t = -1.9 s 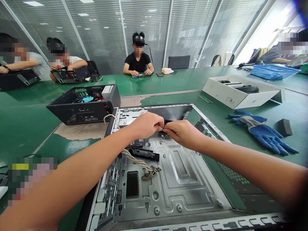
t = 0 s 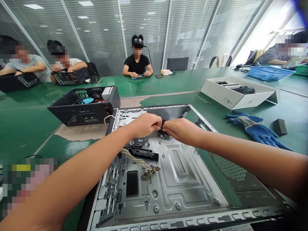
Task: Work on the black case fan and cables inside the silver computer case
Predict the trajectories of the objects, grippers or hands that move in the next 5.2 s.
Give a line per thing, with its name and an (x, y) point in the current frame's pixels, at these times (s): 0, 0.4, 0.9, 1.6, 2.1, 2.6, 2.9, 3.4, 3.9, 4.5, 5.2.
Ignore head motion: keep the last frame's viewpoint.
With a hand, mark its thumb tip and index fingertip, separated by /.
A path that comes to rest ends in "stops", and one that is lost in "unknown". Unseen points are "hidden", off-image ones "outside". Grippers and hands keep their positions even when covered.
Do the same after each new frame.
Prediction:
left hand: (157, 128)/(158, 129) (157, 128)/(158, 129) (157, 127)/(158, 128) (157, 126)/(158, 128) (158, 125)/(158, 127) (158, 125)/(157, 128) (158, 125)/(157, 127) (156, 126)/(157, 129) (153, 124)/(156, 128) (149, 124)/(155, 129) (155, 125)/(156, 127)

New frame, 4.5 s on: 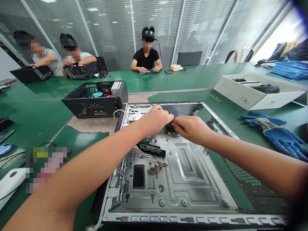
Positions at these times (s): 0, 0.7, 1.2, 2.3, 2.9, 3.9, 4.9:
left hand: (159, 120)/(165, 125) (166, 121)/(166, 123) (163, 121)/(165, 123) (166, 120)/(168, 123) (163, 121)/(166, 122) stops

